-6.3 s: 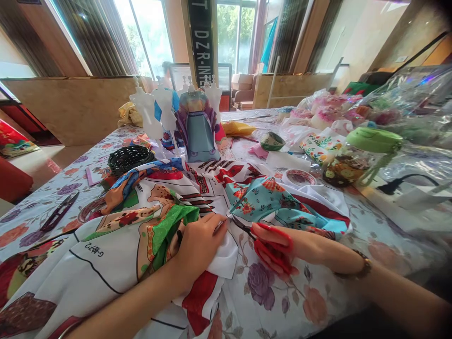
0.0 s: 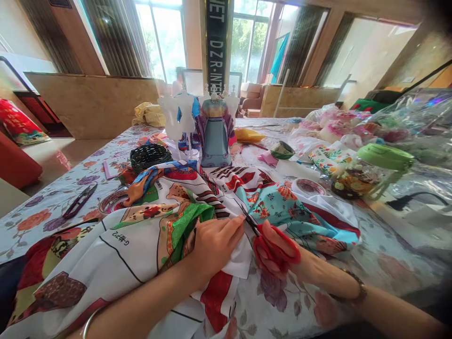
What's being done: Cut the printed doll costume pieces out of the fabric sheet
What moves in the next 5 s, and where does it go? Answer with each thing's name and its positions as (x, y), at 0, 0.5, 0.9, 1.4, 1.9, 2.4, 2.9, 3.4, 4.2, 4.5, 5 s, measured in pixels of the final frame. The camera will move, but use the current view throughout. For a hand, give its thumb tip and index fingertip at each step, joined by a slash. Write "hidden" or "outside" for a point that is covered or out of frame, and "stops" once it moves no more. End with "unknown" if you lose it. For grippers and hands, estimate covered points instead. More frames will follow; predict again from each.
left hand: (243, 223)/(244, 222) (242, 221)/(244, 221) (241, 221)/(244, 221) (240, 220)/(243, 220) (241, 221)/(244, 221) (241, 221)/(243, 221) (241, 222)/(244, 222) (236, 214)/(238, 214) stops
right hand: (263, 222)/(269, 261) (262, 226)/(270, 271) (265, 225)/(273, 267) (259, 228)/(275, 274) (261, 224)/(271, 267) (262, 225)/(277, 267) (259, 221)/(273, 262) unknown

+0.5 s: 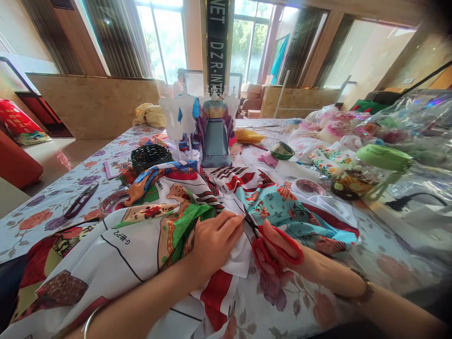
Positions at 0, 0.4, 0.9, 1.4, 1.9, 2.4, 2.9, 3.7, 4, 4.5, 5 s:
left hand: (241, 221)/(244, 221) (240, 220)/(244, 220) (240, 220)/(243, 219) (241, 220)/(244, 221) (240, 221)/(243, 220) (240, 221)/(244, 222) (236, 214)/(238, 214) stops
right hand: (261, 226)/(269, 270) (264, 224)/(273, 267) (258, 227)/(274, 273) (260, 224)/(270, 267) (261, 225)/(276, 266) (258, 221)/(272, 261) unknown

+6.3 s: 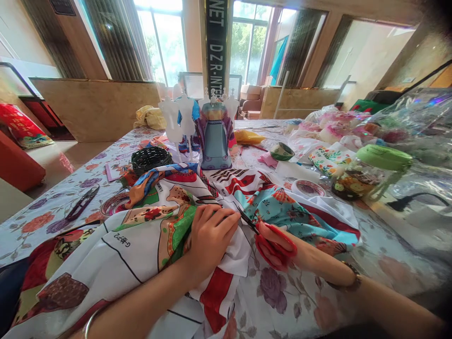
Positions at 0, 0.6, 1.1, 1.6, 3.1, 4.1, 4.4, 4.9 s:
right hand: (257, 224)/(278, 262) (258, 228)/(280, 268) (257, 222)/(273, 259) (257, 223)/(268, 260) (257, 226)/(279, 266) (257, 221)/(276, 262) stops

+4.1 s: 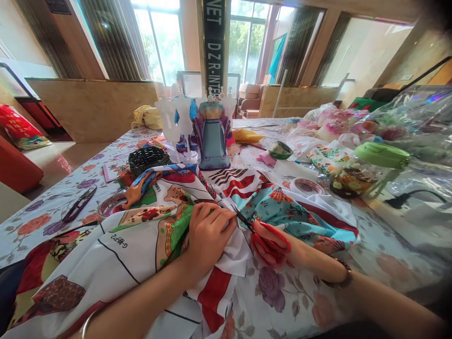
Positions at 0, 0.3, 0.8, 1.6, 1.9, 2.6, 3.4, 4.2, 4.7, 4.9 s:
right hand: (254, 220)/(274, 261) (250, 224)/(274, 261) (256, 221)/(271, 262) (249, 217)/(268, 259) (253, 218)/(269, 263) (253, 220)/(275, 264) (251, 219)/(270, 253) (252, 226)/(273, 259) (252, 222)/(270, 248) (254, 224)/(268, 244)

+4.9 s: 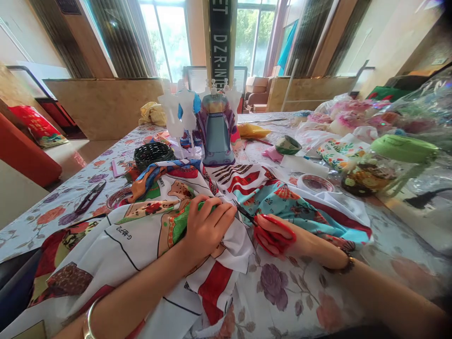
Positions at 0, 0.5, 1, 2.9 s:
right hand: (256, 220)/(271, 241) (253, 218)/(277, 255) (254, 220)/(275, 255) (257, 219)/(271, 263)

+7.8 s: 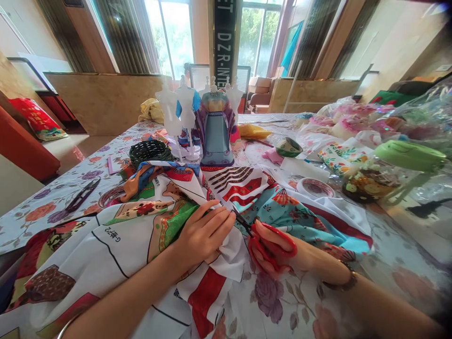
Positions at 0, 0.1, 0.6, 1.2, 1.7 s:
right hand: (257, 223)/(269, 270) (258, 222)/(268, 268) (255, 224)/(269, 271) (256, 224)/(271, 275) (258, 223)/(280, 270)

